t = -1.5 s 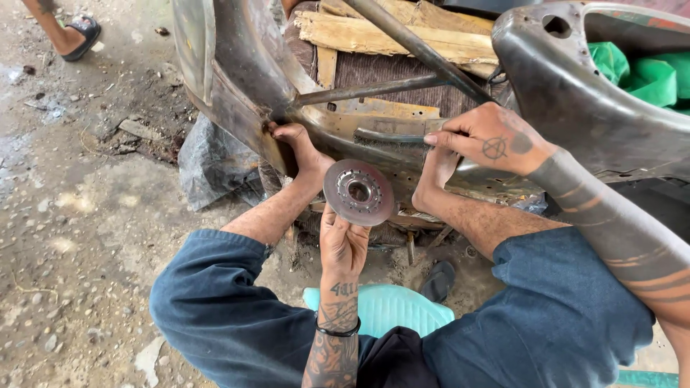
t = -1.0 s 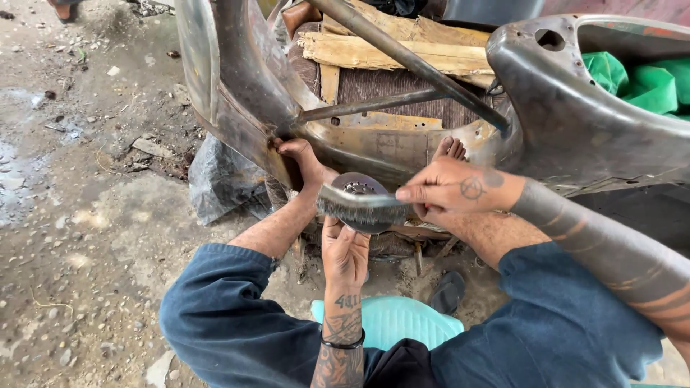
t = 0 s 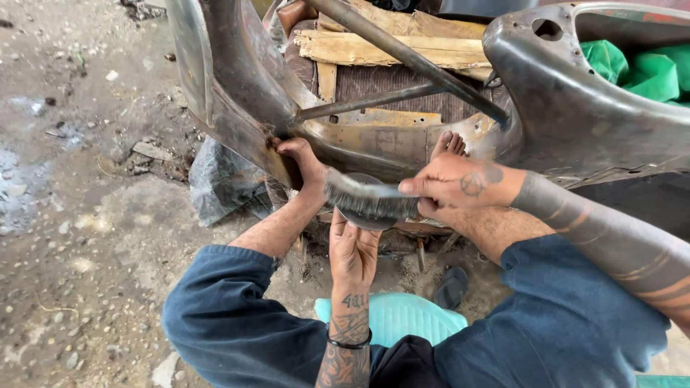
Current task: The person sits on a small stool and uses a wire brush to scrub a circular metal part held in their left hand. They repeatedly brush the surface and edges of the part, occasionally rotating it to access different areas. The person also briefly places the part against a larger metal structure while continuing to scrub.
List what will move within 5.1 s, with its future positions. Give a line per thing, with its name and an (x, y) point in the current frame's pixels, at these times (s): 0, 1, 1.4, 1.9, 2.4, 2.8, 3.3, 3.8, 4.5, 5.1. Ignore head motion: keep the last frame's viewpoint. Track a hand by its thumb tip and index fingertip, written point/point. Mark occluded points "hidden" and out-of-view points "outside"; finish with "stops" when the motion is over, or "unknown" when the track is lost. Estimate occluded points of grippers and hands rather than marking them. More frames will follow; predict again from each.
round metal disc with center hole: (364, 205) (367, 207) (373, 209) (369, 205) (369, 209) (371, 206) (370, 205) (366, 208) (370, 208) (350, 207)
wire brush: (381, 194) (380, 193) (380, 194) (373, 198) (373, 196) (376, 191) (374, 191) (375, 191) (377, 182) (424, 118)
left hand: (354, 217)/(343, 188) (356, 221)/(345, 192) (358, 219)/(347, 189) (358, 220)/(348, 191) (356, 222)/(346, 194) (354, 220)/(348, 194) (352, 220)/(348, 195) (349, 224)/(344, 199) (352, 225)/(346, 200) (338, 229)/(326, 198)
right hand: (403, 177)/(438, 203) (392, 184)/(425, 207) (398, 180)/(433, 204) (395, 185)/(425, 206) (395, 183)/(420, 204) (395, 183)/(423, 199) (392, 181)/(426, 192) (396, 178)/(433, 193) (393, 178)/(434, 188) (470, 125)/(497, 129)

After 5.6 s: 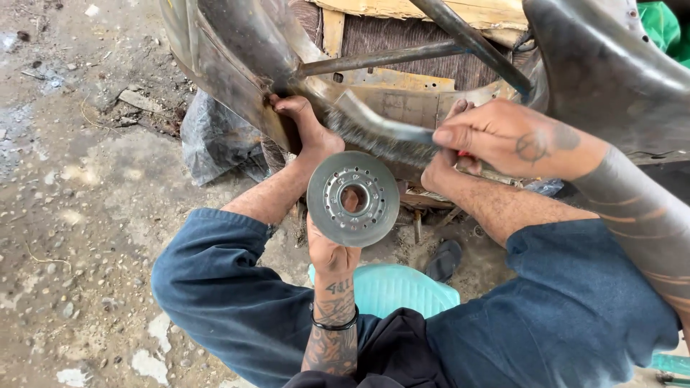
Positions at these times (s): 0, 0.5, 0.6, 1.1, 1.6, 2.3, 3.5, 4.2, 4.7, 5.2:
round metal disc with center hole: (354, 199) (348, 208) (351, 210) (356, 212) (364, 206) (370, 198) (361, 182) (352, 174) (344, 173) (341, 175)
wire brush: (401, 135) (376, 127) (372, 138) (380, 156) (377, 170) (383, 164) (416, 95) (384, 142) (386, 146) (383, 149)
left hand: (312, 200)/(302, 177) (274, 119)/(266, 98) (274, 120)/(266, 99) (280, 118)/(265, 103) (287, 117)/(267, 105) (289, 117)/(269, 104) (287, 122)/(274, 97) (351, 194)/(323, 160) (344, 196)/(316, 164) (340, 198)/(313, 166)
right hand: (439, 134)/(447, 168) (419, 145)/(439, 167) (419, 155)/(435, 173) (437, 157)/(432, 156) (430, 164)/(433, 159) (432, 161)/(443, 161) (448, 99)/(461, 112) (413, 135)/(429, 166) (411, 139)/(432, 168) (410, 148)/(427, 172)

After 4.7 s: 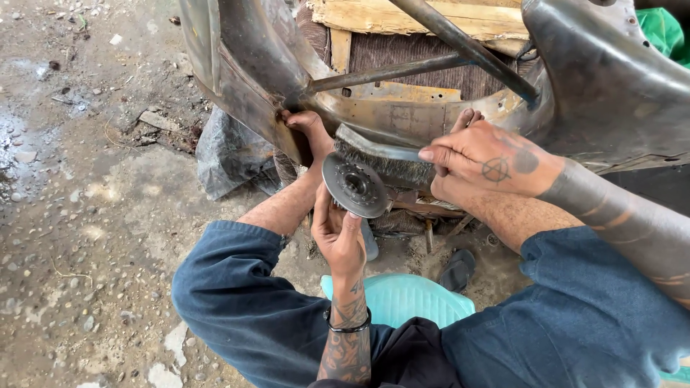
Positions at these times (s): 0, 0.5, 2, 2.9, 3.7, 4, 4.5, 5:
round metal disc with center hole: (355, 184) (352, 187) (357, 192) (362, 192) (357, 192) (362, 192) stops
wire brush: (395, 157) (392, 161) (386, 165) (381, 169) (377, 158) (381, 162) (379, 164) (373, 185)
left hand: (355, 207)/(327, 176) (351, 209)/(325, 178) (351, 214)/(332, 180) (351, 211)/(335, 176) (344, 212)/(333, 181) (347, 211)/(339, 180) (346, 210)/(342, 178) (341, 210)/(345, 189)
right hand: (419, 150)/(441, 178) (418, 159)/(436, 182) (415, 166)/(434, 191) (410, 166)/(435, 185) (409, 154)/(433, 177) (408, 163)/(444, 182) (411, 167)/(450, 184) (406, 173)/(447, 191)

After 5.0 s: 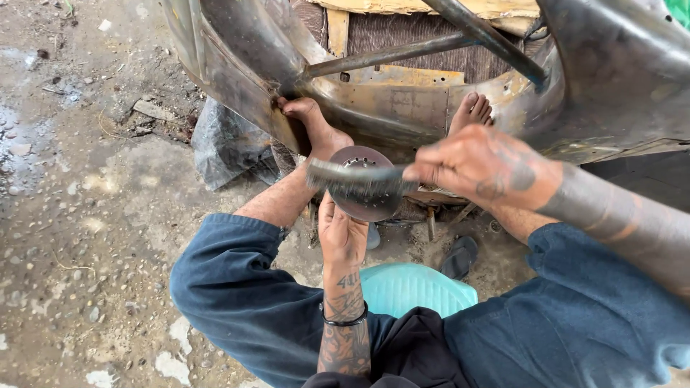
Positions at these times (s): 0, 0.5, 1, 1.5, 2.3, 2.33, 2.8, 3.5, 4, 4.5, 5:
round metal disc with center hole: (364, 185) (367, 190) (376, 193) (380, 195) (380, 192) (381, 193) (382, 197) (382, 195) (387, 195) stops
wire brush: (372, 178) (373, 182) (385, 152) (384, 160) (372, 191) (372, 182) (378, 159) (367, 178) (367, 181) (371, 171) (377, 156)
left hand: (340, 202)/(343, 180) (339, 200)/(348, 179) (346, 200)/(360, 185) (348, 202)/(361, 184) (350, 204)/(361, 189) (349, 201)/(361, 186) (355, 201)/(363, 179) (354, 203)/(361, 188) (361, 200)/(370, 181) stops
right hand: (407, 164)/(451, 183) (411, 161)/(450, 183) (415, 152)/(457, 171) (415, 159)/(457, 177) (424, 159)/(441, 178) (421, 161)/(440, 180) (416, 152)/(445, 173) (406, 163)/(428, 186) (405, 161)/(444, 186) (414, 160)/(439, 183) (414, 155)/(439, 179)

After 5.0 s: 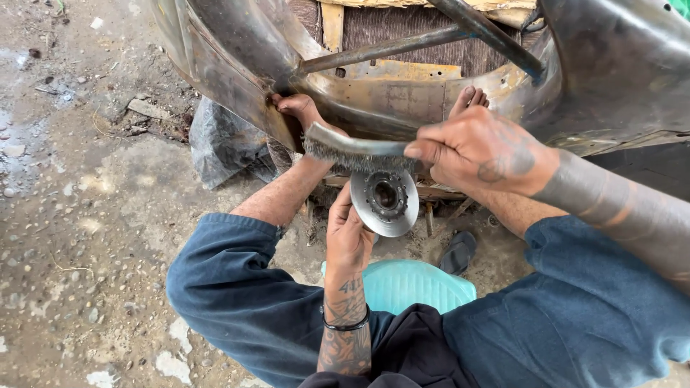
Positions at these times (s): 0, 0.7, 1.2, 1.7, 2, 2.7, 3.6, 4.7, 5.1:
round metal disc with center hole: (385, 195) (386, 196) (387, 196) (389, 198) (389, 199) (390, 201) (393, 201) stops
wire brush: (372, 152) (362, 190) (366, 169) (373, 151) (371, 160) (363, 185) (369, 160) (371, 167) (366, 178)
left hand: (357, 199)/(367, 180) (361, 205)/(366, 184) (361, 207)/(364, 183) (363, 209)/(368, 179) (363, 209)/(369, 183) (364, 210)/(367, 194) (366, 209)/(374, 180) (378, 208)/(381, 182) (373, 208)/(377, 186)
right hand: (410, 150)/(436, 175) (408, 178)/(434, 189) (413, 164)/(442, 177) (412, 160)/(439, 171) (414, 162)/(443, 170) (409, 177)/(436, 180) (412, 169)/(441, 177) (413, 169)/(443, 174) (411, 177)/(440, 182)

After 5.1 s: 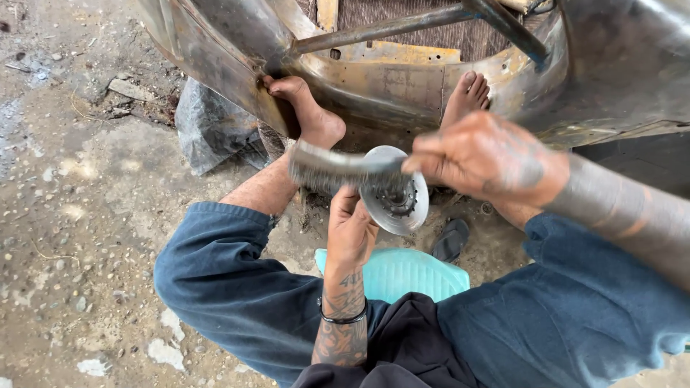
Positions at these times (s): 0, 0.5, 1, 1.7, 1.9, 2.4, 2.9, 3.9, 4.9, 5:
wire brush: (363, 169) (361, 179) (362, 176) (367, 158) (362, 178) (365, 157) (369, 142) (362, 174) (363, 146) (359, 156)
right hand: (411, 168)/(440, 174) (409, 171)/(435, 176) (410, 170)/(434, 168) (411, 160)/(444, 168) (408, 171)/(438, 174) (411, 160)/(434, 167) (414, 151)/(441, 166) (411, 166)/(437, 177) (408, 155)/(439, 168) (404, 157)/(431, 165)

